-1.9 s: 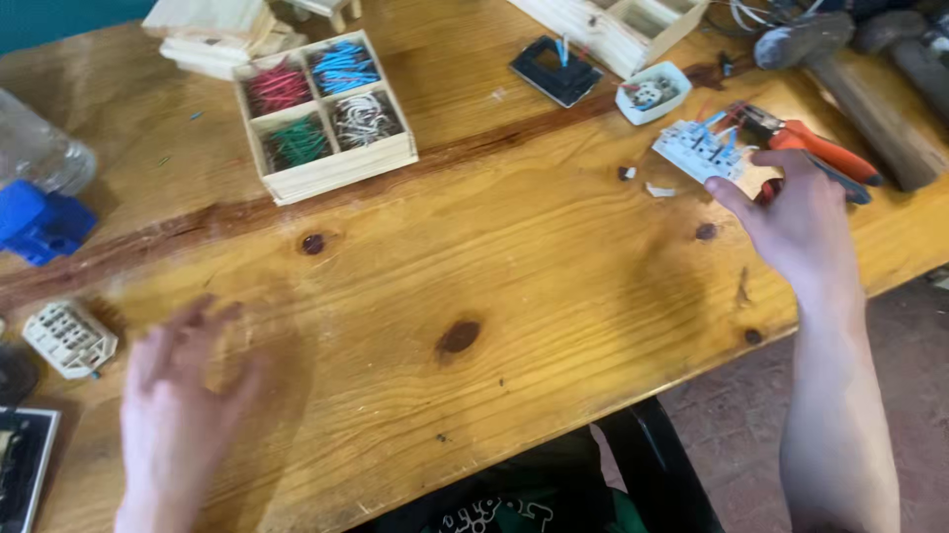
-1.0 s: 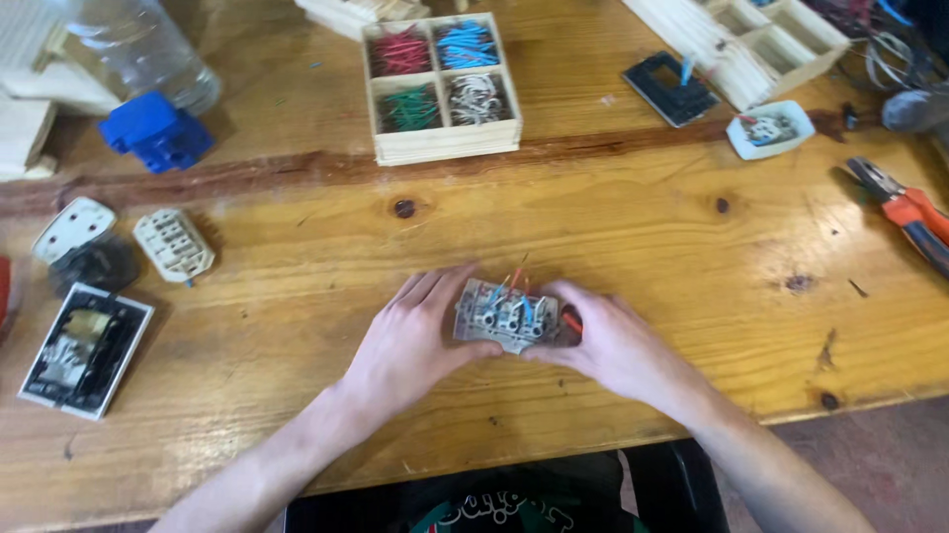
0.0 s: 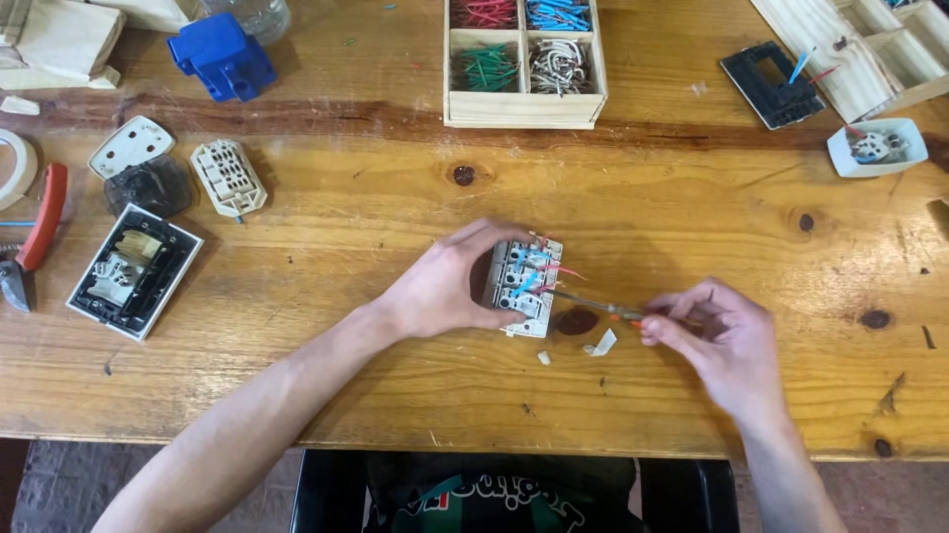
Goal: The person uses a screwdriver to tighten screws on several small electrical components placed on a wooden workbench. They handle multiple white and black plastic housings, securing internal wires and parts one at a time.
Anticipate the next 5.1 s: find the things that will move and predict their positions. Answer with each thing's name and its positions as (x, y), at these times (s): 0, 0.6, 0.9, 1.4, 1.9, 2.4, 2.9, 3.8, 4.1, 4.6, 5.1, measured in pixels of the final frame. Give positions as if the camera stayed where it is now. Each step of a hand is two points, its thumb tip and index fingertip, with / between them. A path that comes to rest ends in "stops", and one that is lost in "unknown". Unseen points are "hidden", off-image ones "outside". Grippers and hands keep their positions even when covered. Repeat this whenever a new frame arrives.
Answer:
orange-handled screwdriver: (630, 315) (615, 332) (608, 333) (607, 334) (606, 340) (604, 337) (603, 331) (603, 331) (602, 328) (573, 319) (574, 339)
short red wire: (544, 289) (544, 289) (544, 289) (544, 289) (544, 289) (544, 289) (544, 289) (544, 289) (544, 289) (544, 289) (544, 309)
right hand: (646, 328)/(670, 326) (636, 339)/(630, 327) (620, 335)/(615, 362) (607, 344)/(610, 330) (601, 349)/(616, 340) (585, 341)/(608, 322) (599, 343)/(608, 328) (574, 344)/(616, 324) (610, 336)/(608, 329) (559, 300)/(559, 300) (575, 314)/(571, 311)

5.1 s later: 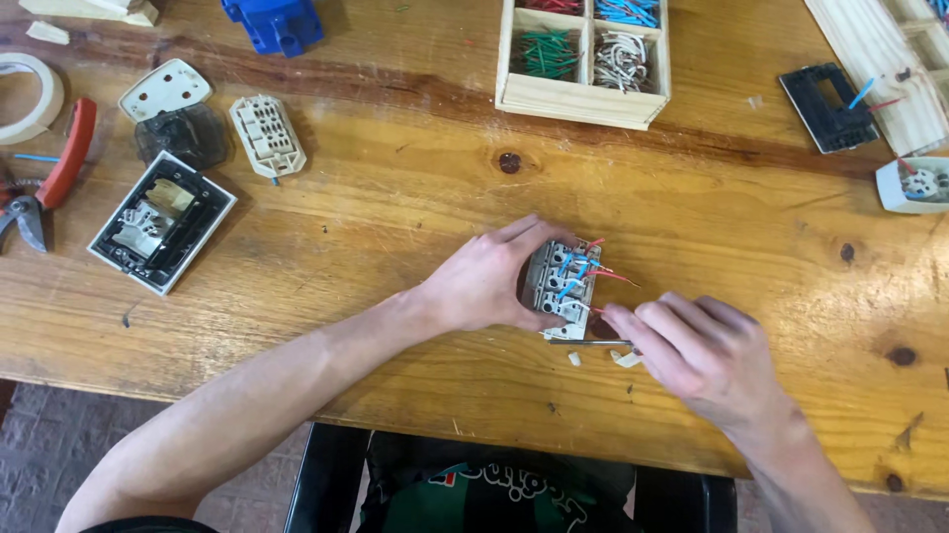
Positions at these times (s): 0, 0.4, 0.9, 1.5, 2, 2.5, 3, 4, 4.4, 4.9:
white multi-switch electrical module: (565, 290) (562, 287) (561, 293) (553, 285) (544, 258) (544, 258) (551, 264) stops
orange-handled screwdriver: (623, 343) (623, 334) (655, 3) (663, 141) (670, 245) (643, 319) (628, 312) stops
left hand: (560, 328)/(575, 242) (561, 327)/(577, 244) (557, 328)/(574, 247) (555, 322)/(567, 236) (545, 304)/(546, 214) (550, 311)/(541, 213) (538, 304)/(564, 219) (541, 308)/(563, 220) stops
right hand: (622, 317)/(618, 314) (613, 314)/(616, 310) (620, 20)/(621, 34) outside (681, 276)/(657, 243) (643, 334)/(630, 316) (618, 331)/(607, 306) (617, 331)/(610, 309) (605, 325)/(618, 297) (596, 327)/(623, 312)

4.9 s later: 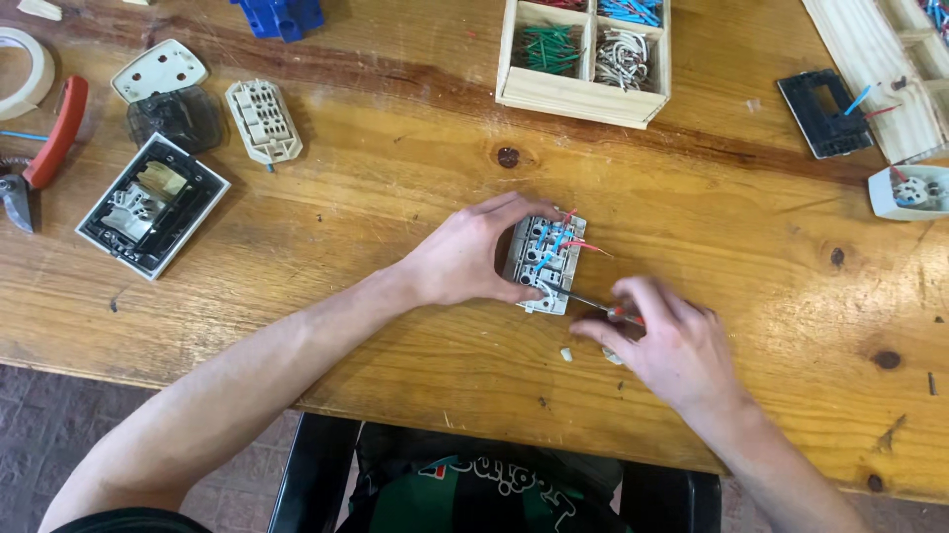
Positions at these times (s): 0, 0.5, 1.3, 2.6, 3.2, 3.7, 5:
white multi-switch electrical module: (544, 264) (544, 263) (545, 263) (534, 245) (537, 263) (553, 269) (547, 270)
orange-handled screwdriver: (615, 311) (612, 305) (604, 293) (651, 35) (709, 279) (621, 340) (634, 323)
curved white wire: (544, 289) (544, 289) (544, 289) (621, 53) hidden hidden hidden
bent white plastic scrap: (611, 355) (611, 355) (611, 355) (611, 355) (611, 355) hidden (628, 392)
left hand: (539, 303)/(557, 216) (539, 303)/(559, 216) (542, 301)/(559, 214) (540, 285)/(538, 204) (526, 299)/(525, 195) (548, 331)/(521, 254) (539, 328)/(521, 259)
right hand: (589, 323)/(616, 309) (593, 316)/(605, 303) (610, 291)/(611, 290) (623, 47)/(635, 37) (694, 285)/(672, 249) (611, 363)/(608, 317) (616, 325)/(641, 302)

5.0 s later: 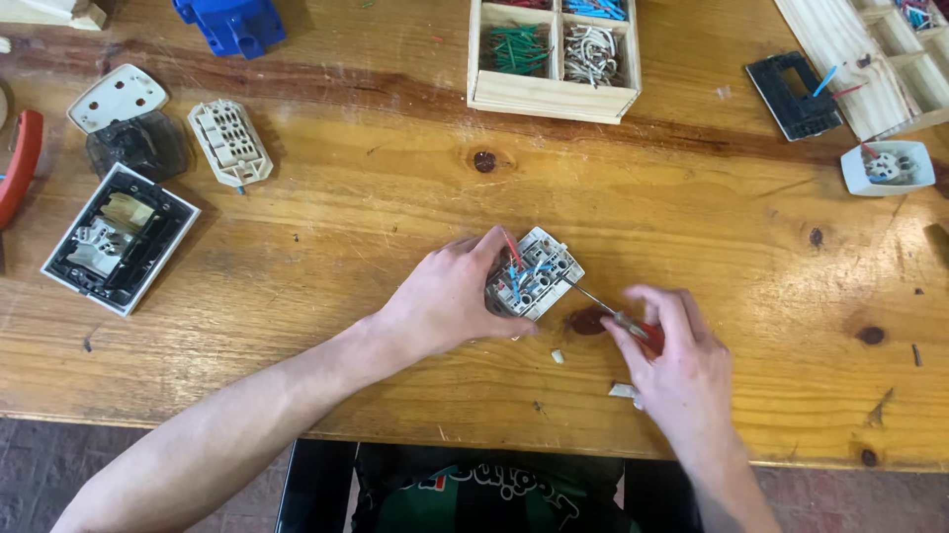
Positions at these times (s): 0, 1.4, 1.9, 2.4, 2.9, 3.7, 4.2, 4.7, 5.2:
orange-handled screwdriver: (626, 321) outside (638, 257) (623, 288) (597, 297) (617, 296) (612, 298) (610, 298) (656, 286)
left hand: (532, 334)/(508, 266) (522, 288)/(513, 192) (530, 329)/(541, 225) (527, 324)/(547, 236) (528, 328)/(546, 242) (532, 329)/(550, 245) stops
right hand: (608, 325)/(631, 300) outside (652, 265)/(623, 263) (621, 295)/(599, 289) (627, 306)/(604, 298) (616, 309)/(621, 298) (607, 309)/(616, 301) (609, 306)/(614, 294) (612, 306)/(612, 292)

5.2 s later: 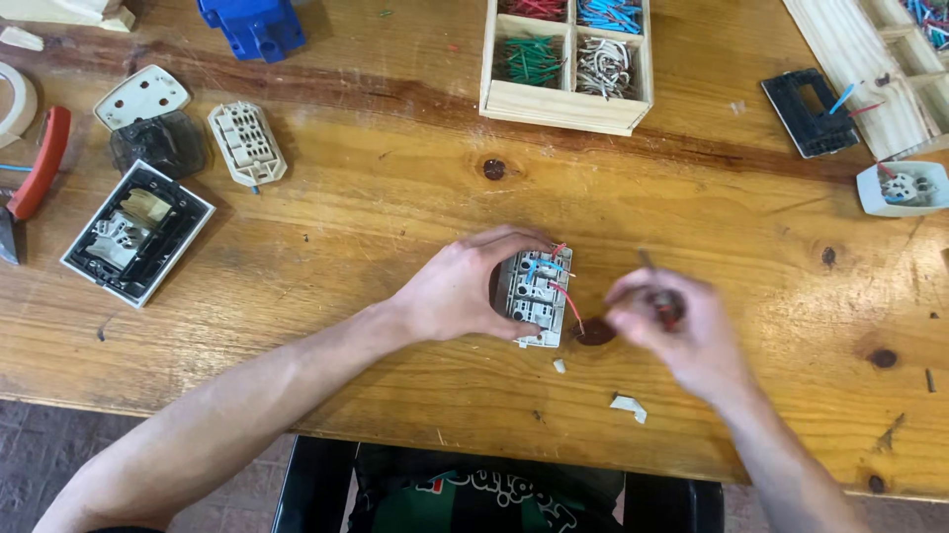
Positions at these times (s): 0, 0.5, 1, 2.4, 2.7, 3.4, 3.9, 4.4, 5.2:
orange-handled screwdriver: (660, 296) (755, 210) hidden (600, 298) (611, 303) (602, 305) (616, 308) (603, 312) (603, 320)
red wire with bare tip: (569, 303) (660, 200) hidden hidden hidden hidden hidden hidden hidden
right hand: (614, 314)/(615, 300) (678, 194)/(673, 209) unknown

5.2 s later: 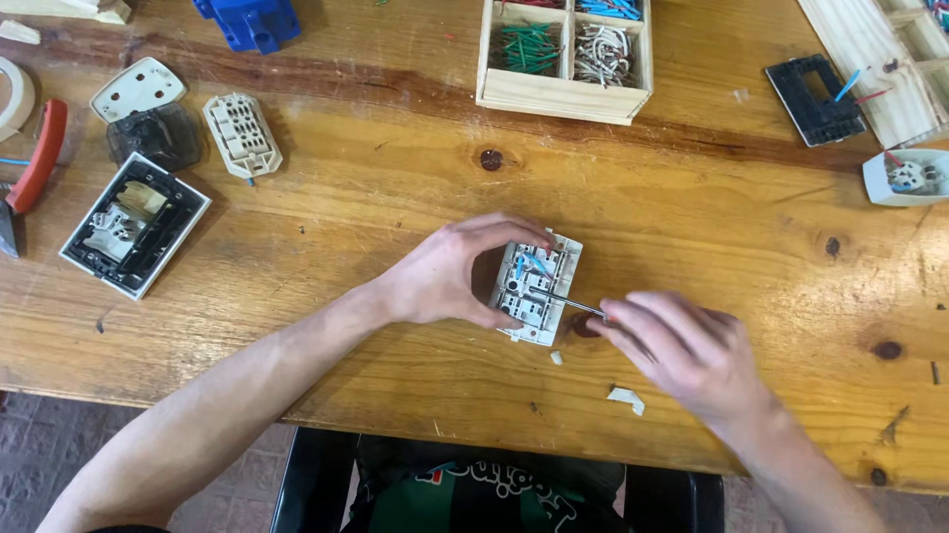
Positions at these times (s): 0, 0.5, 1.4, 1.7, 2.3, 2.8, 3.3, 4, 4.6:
orange-handled screwdriver: (601, 312) (612, 316) (614, 311) (619, 312) (564, 306) (670, 80) (682, 160) (610, 386) (610, 359)
left hand: (518, 329)/(548, 244) (523, 331)/(550, 248) (523, 330)/(548, 249) (526, 328)/(548, 246) (528, 327)/(532, 243) (527, 327)/(533, 244) (523, 341)/(530, 231) (514, 336)/(526, 251) (522, 359)/(543, 268)
right hand: (604, 323)/(607, 304) (618, 322)/(623, 348) (602, 325)/(619, 306) (632, 298)/(635, 307) (535, 291)/(532, 277) (641, 92)/(649, 91) (687, 164)/(651, 175) (611, 405)/(601, 377) (599, 377)/(613, 358)

